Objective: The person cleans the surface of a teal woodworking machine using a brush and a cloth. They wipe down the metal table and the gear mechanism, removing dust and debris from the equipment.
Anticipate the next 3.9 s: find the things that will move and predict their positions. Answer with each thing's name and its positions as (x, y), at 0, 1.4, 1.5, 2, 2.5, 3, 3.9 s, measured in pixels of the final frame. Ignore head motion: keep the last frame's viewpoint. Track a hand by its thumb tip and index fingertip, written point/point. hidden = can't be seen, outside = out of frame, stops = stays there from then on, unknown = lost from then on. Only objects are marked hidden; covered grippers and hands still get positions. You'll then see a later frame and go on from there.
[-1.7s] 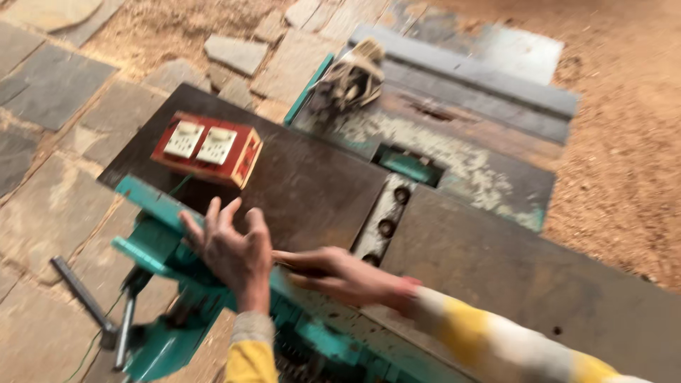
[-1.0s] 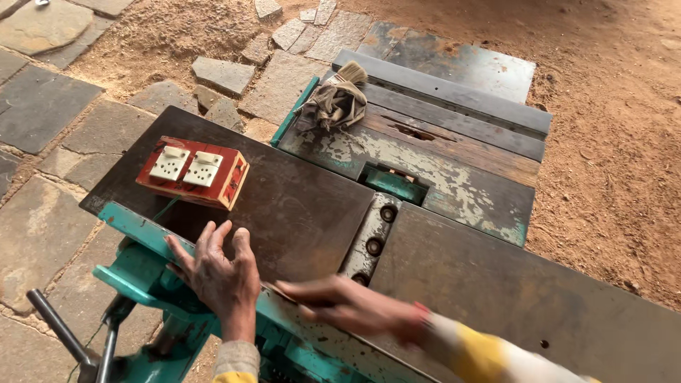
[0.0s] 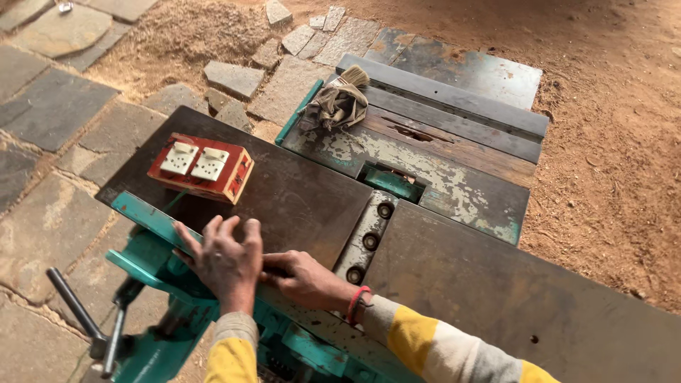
red socket box with green cord: (200, 168) (200, 168) (200, 168) (200, 168) (207, 167) (179, 148) (162, 149)
small folded piece of sandpaper: (273, 269) (278, 254) (275, 258) (281, 262) (278, 264) (284, 274) (298, 193)
left hand: (251, 220)/(236, 219) (251, 208)/(234, 193) (237, 203)/(218, 169) (160, 198)/(146, 171) (195, 205)/(182, 203) (145, 161)/(141, 157) (229, 203)/(222, 213)
right hand: (260, 278)/(251, 270) (269, 266)/(264, 246) (268, 270)/(264, 248) (273, 273)/(269, 251) (270, 274)/(265, 253) (277, 284)/(272, 261) (313, 205)/(296, 186)

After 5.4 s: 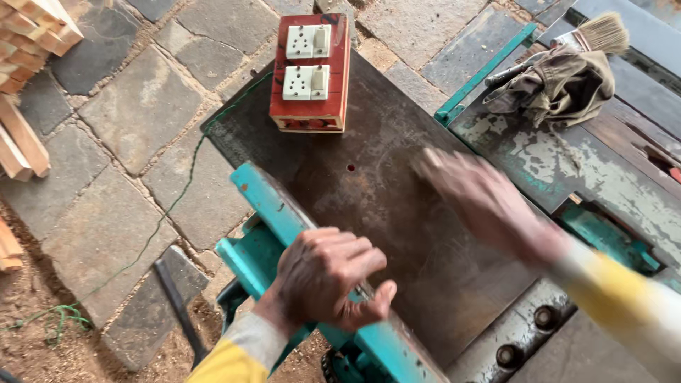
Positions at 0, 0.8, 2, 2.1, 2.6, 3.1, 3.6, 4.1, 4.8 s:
small folded piece of sandpaper: (428, 165) (390, 227) (358, 159) (337, 213) (380, 253) (375, 217) (376, 178) (363, 189) (334, 197)
left hand: (387, 282)/(366, 272) (288, 202)/(315, 179) (292, 205)/(306, 173) (294, 201)/(304, 167) (291, 198)/(296, 163) (299, 195)/(305, 159) (311, 197)/(313, 167) (323, 180)/(327, 164) (323, 168)/(329, 158)
right hand: (463, 193)/(425, 160) (433, 232)/(408, 211) (377, 188)/(361, 173) (365, 215)/(348, 201) (407, 276)/(371, 253) (399, 240)/(376, 206) (400, 203)/(376, 182) (368, 223)/(355, 194) (340, 231)/(329, 210)

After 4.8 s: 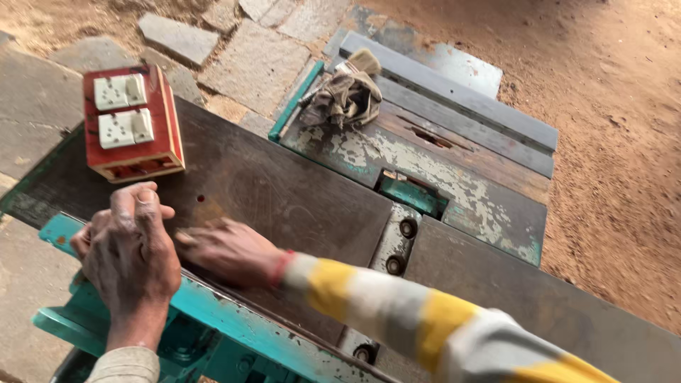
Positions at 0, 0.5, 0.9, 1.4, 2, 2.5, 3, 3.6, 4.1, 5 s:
small folded piece of sandpaper: (186, 239) (236, 273) (241, 259) (237, 238) (255, 272) (277, 264) (306, 230) (292, 173) (297, 203) (298, 278)
left hand: (145, 191)/(156, 191) (146, 191)/(155, 201) (141, 206)/(149, 210) (134, 212)/(153, 207) (120, 212)/(142, 202) (129, 218)/(148, 210) (133, 211)/(151, 206) (125, 212)/(145, 212) (138, 213)/(153, 210) (130, 215)/(148, 202)
right hand: (204, 268)/(185, 255) (253, 296)/(223, 282) (276, 272)/(241, 265) (260, 247)/(228, 241) (294, 278)/(252, 276) (309, 271)/(263, 267) (338, 243)/(303, 233) (314, 166)/(299, 163) (310, 215)/(296, 202) (322, 290)/(282, 279)

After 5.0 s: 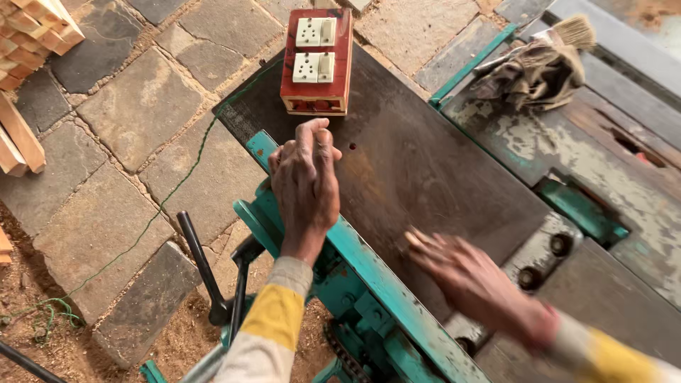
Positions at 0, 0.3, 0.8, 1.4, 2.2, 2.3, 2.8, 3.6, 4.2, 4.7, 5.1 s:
small folded piece of sandpaper: (414, 239) (352, 146) (356, 144) (384, 207) (346, 143) (350, 160) (356, 172) (386, 123) (360, 150) (419, 122) (422, 118)
right hand: (431, 261)/(400, 234) (371, 170)/(354, 153) (378, 166)/(356, 147) (411, 235)/(383, 210) (354, 169)/(337, 154) (361, 183)/(344, 167) (371, 194)/(352, 169) (394, 159)/(376, 142) (374, 180)/(358, 164) (420, 150)/(404, 131) (414, 153)/(402, 137)

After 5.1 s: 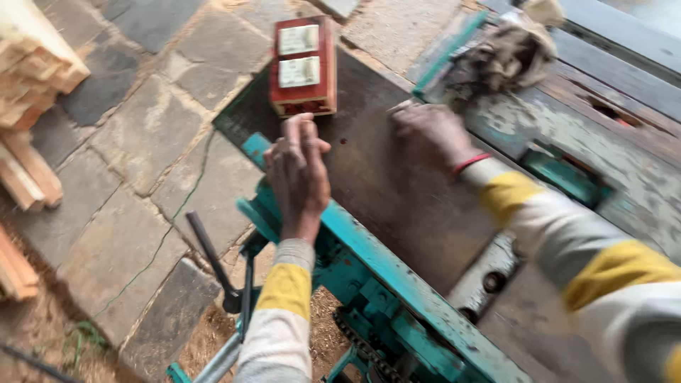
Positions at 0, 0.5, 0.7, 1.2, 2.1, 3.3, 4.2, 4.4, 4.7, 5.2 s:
small folded piece of sandpaper: (401, 111) (445, 205) (544, 204) (573, 266) (527, 288) (525, 274) (521, 271) (585, 223) (534, 261) (583, 239)
left hand: (309, 125)/(314, 119) (340, 147)/(336, 129) (366, 156)/(344, 157) (523, 244)/(525, 196) (528, 231)/(543, 192) (533, 229)/(551, 194) (528, 227)/(548, 195) (530, 230)/(549, 197) (536, 229)/(551, 203) (536, 232)/(545, 203)
right hand: (398, 145)/(384, 132) (467, 239)/(440, 214) (551, 246)/(535, 209) (595, 309)/(577, 262) (558, 325)/(534, 285) (537, 312)/(525, 275) (531, 294)/(523, 262) (585, 257)/(574, 222) (533, 295)/(532, 255) (594, 268)/(590, 231)

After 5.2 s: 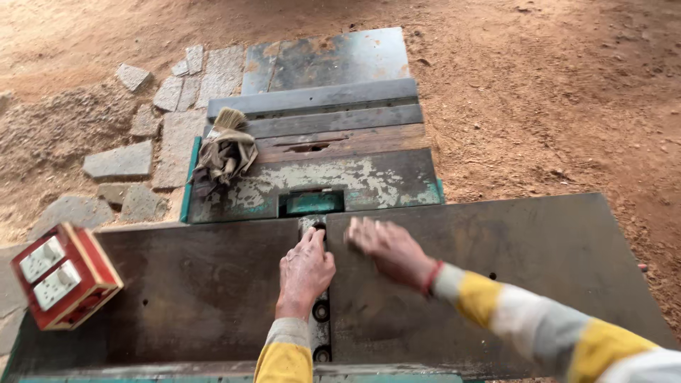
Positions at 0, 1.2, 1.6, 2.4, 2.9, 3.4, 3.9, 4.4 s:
small folded piece of sandpaper: (354, 233) (359, 259) (391, 249) (486, 228) (379, 218) (507, 209) (337, 214) (357, 211)
left hand: (325, 252)/(319, 230) (318, 248)/(318, 230) (320, 248)/(319, 227) (332, 237)/(329, 229) (334, 238)/(331, 232) (333, 239)/(330, 233) (331, 235)/(328, 225) (326, 230)/(326, 219)
right hand: (374, 245)/(354, 226) (386, 266)/(363, 245) (412, 271)/(387, 253) (507, 251)/(485, 225) (392, 230)/(377, 211) (509, 232)/(493, 197) (347, 234)/(331, 212) (378, 227)/(355, 206)

